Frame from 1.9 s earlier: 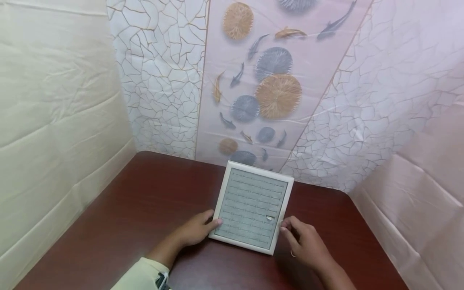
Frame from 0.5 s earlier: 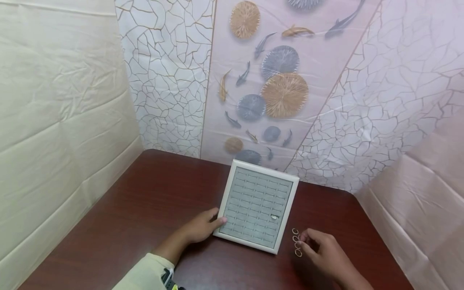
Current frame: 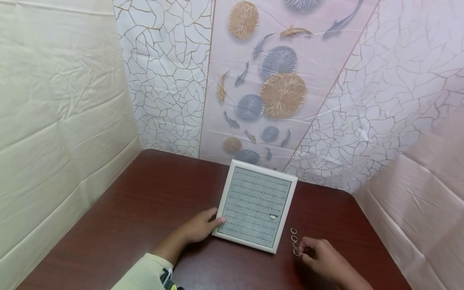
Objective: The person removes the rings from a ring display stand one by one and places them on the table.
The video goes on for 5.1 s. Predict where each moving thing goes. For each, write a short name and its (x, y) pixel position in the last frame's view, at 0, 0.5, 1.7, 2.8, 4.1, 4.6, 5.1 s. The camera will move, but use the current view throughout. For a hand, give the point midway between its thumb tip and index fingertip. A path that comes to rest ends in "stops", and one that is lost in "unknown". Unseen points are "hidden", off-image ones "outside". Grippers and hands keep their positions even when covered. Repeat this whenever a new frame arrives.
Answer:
wide shiny silver ring: (273, 217) (273, 217) (273, 217) (273, 217) (273, 219) (276, 226) (278, 228)
right hand: (303, 254) (303, 262) (299, 256) (279, 224) (278, 222) (282, 230) (283, 230)

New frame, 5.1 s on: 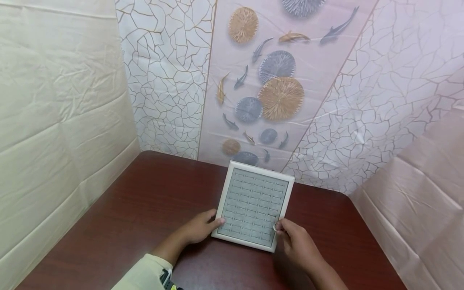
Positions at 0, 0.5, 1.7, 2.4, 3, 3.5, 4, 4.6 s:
wide shiny silver ring: (276, 228) (278, 228) (280, 226) (281, 225) (281, 227) (286, 232) (290, 241) (294, 256)
right hand: (281, 231) (281, 230) (284, 228) (285, 227) (286, 230) (290, 234) (294, 243) (299, 259)

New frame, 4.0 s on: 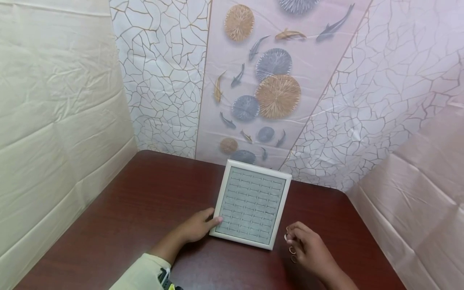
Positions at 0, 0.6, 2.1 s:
wide shiny silver ring: (287, 238) (292, 253) (294, 268)
right hand: (291, 241) (297, 256) (298, 269)

